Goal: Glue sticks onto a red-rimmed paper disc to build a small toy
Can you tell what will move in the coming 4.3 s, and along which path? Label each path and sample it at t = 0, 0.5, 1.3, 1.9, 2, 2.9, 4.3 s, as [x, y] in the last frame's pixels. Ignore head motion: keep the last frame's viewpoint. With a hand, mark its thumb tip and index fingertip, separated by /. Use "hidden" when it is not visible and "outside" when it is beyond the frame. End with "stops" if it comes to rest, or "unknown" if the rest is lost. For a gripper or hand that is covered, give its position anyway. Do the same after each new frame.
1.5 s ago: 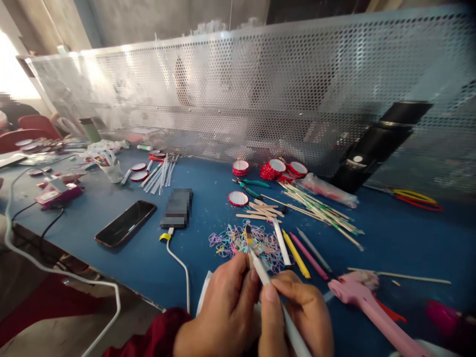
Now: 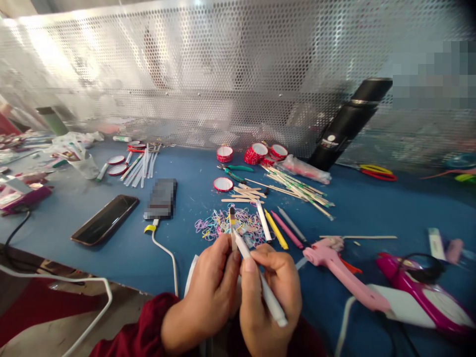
white marker pen: [259, 277] [268, 279] [265, 280] [265, 283] [263, 281] stops
right hand: [250, 260]/[249, 261] [262, 261]/[258, 262] [258, 262]/[256, 264] [257, 266]/[256, 266] [255, 266]/[253, 266] [253, 266]/[253, 266] [251, 263]/[251, 263]

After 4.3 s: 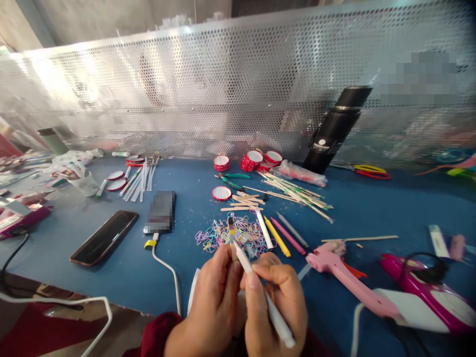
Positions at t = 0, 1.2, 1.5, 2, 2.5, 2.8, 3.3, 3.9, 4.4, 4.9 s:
right hand: [251, 275]/[252, 274] [253, 274]/[252, 272] [253, 272]/[252, 273] [253, 273]/[252, 271] [258, 279]/[253, 276] [262, 276]/[260, 278] [262, 276]/[260, 279] [258, 274]/[257, 278] stops

